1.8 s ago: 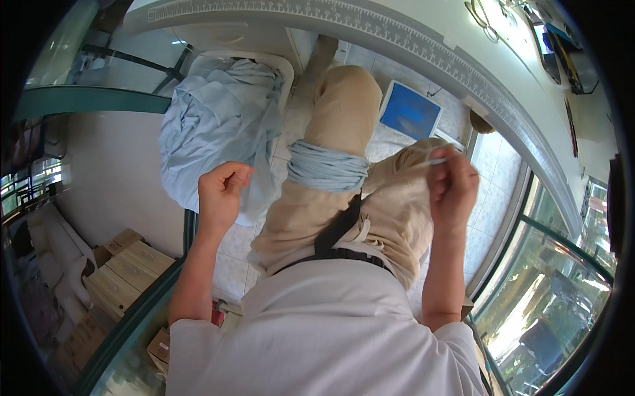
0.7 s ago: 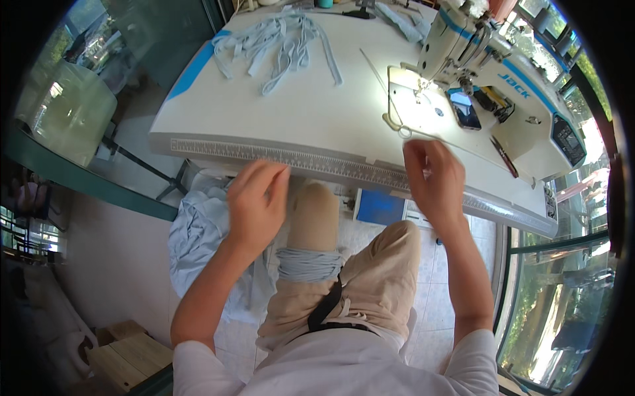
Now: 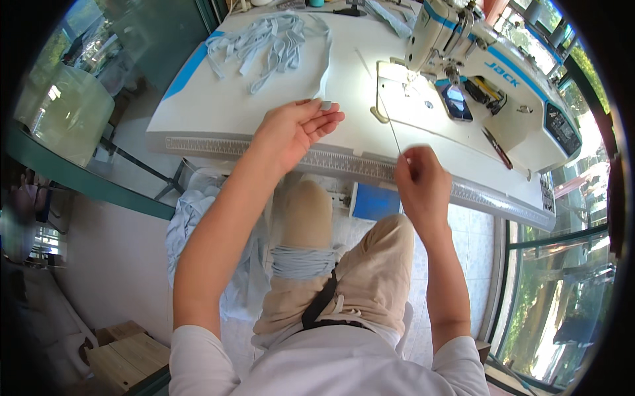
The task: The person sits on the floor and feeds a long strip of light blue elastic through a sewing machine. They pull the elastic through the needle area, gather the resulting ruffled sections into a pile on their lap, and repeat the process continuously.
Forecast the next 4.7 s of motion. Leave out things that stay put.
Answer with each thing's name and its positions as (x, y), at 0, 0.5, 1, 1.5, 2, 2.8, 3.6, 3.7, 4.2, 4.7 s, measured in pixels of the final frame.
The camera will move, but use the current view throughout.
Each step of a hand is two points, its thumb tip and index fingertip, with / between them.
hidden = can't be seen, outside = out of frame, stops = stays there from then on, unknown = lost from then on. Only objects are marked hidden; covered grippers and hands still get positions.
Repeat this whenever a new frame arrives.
light blue fabric strip: (327, 51) (345, 77) (344, 90) (344, 96) (338, 118) (300, 209) (302, 250) (305, 251) (292, 267) (267, 236)
thin metal loop turner rod: (382, 107) (379, 208) (375, 209) (371, 215) (354, 225) hidden hidden hidden hidden hidden
left hand: (321, 100)/(329, 102) (338, 133)/(349, 138) (334, 146)/(344, 153) (334, 153)/(342, 157) (339, 185)/(348, 194) (298, 273)/(302, 270) (303, 238)/(314, 236) (307, 235)/(321, 235) (288, 227)/(291, 228) (242, 191)/(245, 184)
right hand: (407, 164)/(410, 163) (403, 272)/(403, 263) (400, 271)/(401, 263) (397, 274)/(397, 267) (365, 266)/(362, 260) (311, 287)/(311, 295) (310, 268)/(303, 285) (313, 268)/(306, 285) (312, 276)/(309, 281) (331, 274)/(335, 270)

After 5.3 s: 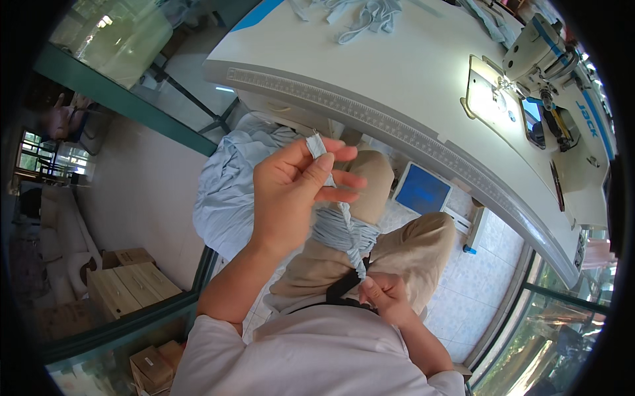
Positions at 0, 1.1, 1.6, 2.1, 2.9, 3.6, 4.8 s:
light blue fabric strip: (346, 216) (350, 214) (349, 218) (353, 222) (368, 223) (370, 218) (365, 227)
left hand: (328, 154)/(338, 144) (333, 144)/(338, 122) (328, 145)/(336, 128) (324, 150)/(334, 145) (291, 144)/(299, 160) (340, 158)/(345, 159) (326, 159)/(335, 164)
right hand: (364, 280)/(363, 299) (355, 281)/(354, 302) (352, 282)/(353, 303) (386, 285)/(391, 314) (397, 293)/(403, 314) (401, 291)/(407, 313) (393, 298)/(399, 318)

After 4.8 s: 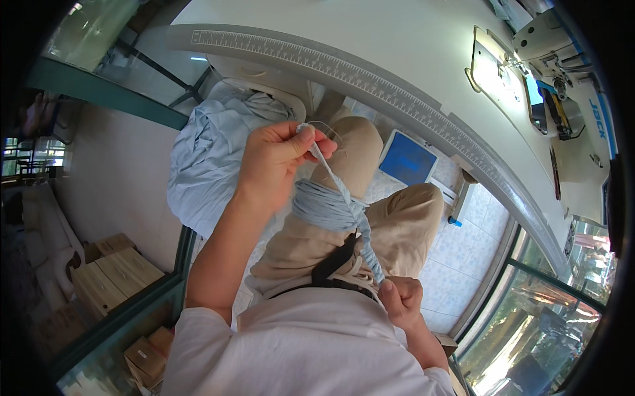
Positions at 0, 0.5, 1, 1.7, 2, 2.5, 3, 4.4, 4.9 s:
light blue fabric strip: (353, 206) (348, 211) (351, 206) (329, 201) (339, 202) (354, 203) (335, 214) (326, 193) (312, 172)
thin metal loop turner rod: hidden hidden hidden hidden hidden hidden hidden (372, 262) (380, 275)
left hand: (308, 129)/(319, 134) (294, 124)/(303, 128) (303, 128)/(319, 136) (229, 95)/(252, 92) (294, 131)/(322, 139) (271, 121)/(300, 130) (266, 112)/(270, 113) (289, 133)/(294, 131) (262, 97)/(267, 96)
right hand: (384, 281)/(389, 301) (381, 280)/(388, 304) (381, 278)/(388, 299) (380, 288)/(389, 307) (383, 276)/(390, 301) (390, 282)/(394, 306) (390, 298)/(396, 317) (397, 297)/(401, 318) (415, 328)/(425, 344)

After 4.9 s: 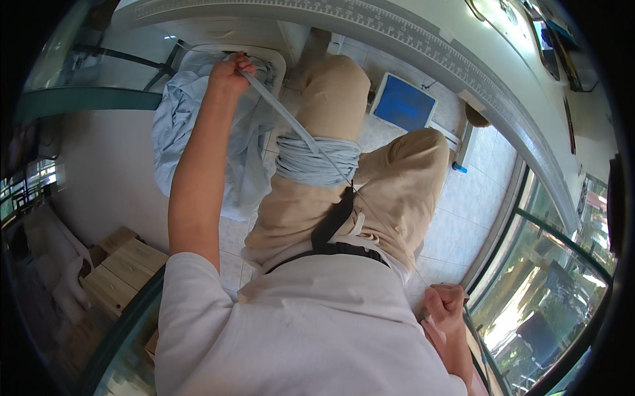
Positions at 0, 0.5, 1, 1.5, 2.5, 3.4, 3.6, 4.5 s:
light blue fabric strip: (296, 125) (343, 110) (409, 278) (384, 157) (400, 165) (409, 165) (426, 176) (422, 151)
thin metal loop turner rod: (385, 232) (428, 195) (436, 267) (502, 27) stops
left hand: (233, 56)/(237, 54) (327, 77)/(335, 65) (398, 275)/(387, 272) (381, 171)/(396, 183) (388, 176)/(395, 203) (378, 203)/(377, 230) (371, 231)/(369, 259) (371, 204)/(361, 229)
right hand: (428, 289)/(439, 306) (462, 264)/(470, 286) (469, 239)/(475, 267) (520, 71)/(519, 81) (448, 141)/(415, 149) (441, 123)/(432, 126) (461, 129)/(453, 129) (440, 126)/(425, 131)

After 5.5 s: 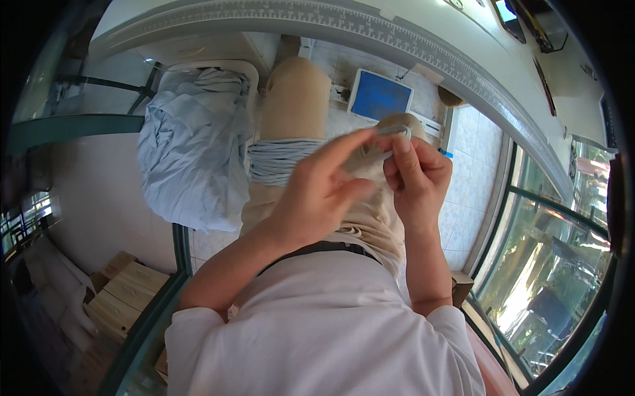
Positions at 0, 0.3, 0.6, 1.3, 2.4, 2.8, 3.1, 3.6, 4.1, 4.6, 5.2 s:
light blue fabric strip: (397, 132) (308, 152) hidden hidden hidden hidden hidden hidden hidden hidden hidden
light blue fabric strip: hidden hidden hidden outside hidden outside outside outside outside outside (302, 38)
thin metal loop turner rod: outside outside outside outside outside outside (365, 102) (361, 101) (352, 104) (350, 115) hidden
left hand: (353, 179)/(367, 154) (199, 167)/(204, 161) (224, 172)/(221, 150) outside unknown
right hand: (406, 138)/(387, 143) (413, 143)/(399, 147) (335, 175)/(329, 181) outside outside (457, 66)/(451, 44) (408, 195)/(409, 168) (403, 195)/(403, 173) (399, 198)/(394, 176) (373, 188)/(367, 167) (288, 132)/(281, 144)

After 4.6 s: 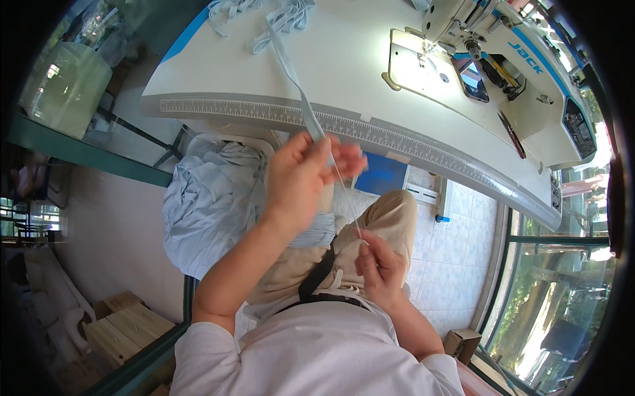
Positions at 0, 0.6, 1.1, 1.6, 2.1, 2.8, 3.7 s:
light blue fabric strip: (296, 81) (309, 133) (308, 205) (304, 220) (298, 228) (270, 198) (274, 205)
left hand: (328, 140)/(339, 146) (310, 281)/(309, 280) (316, 236)/(314, 246) (288, 215)/(292, 208) (305, 198)/(310, 200) (227, 137)/(245, 142) (232, 143)/(255, 136)
right hand: (362, 250)/(357, 234) (297, 206)/(292, 216) (316, 265)/(311, 262) (305, 229)/(296, 241) (304, 244)/(295, 258) (323, 261)/(329, 251) (319, 271)/(329, 289)

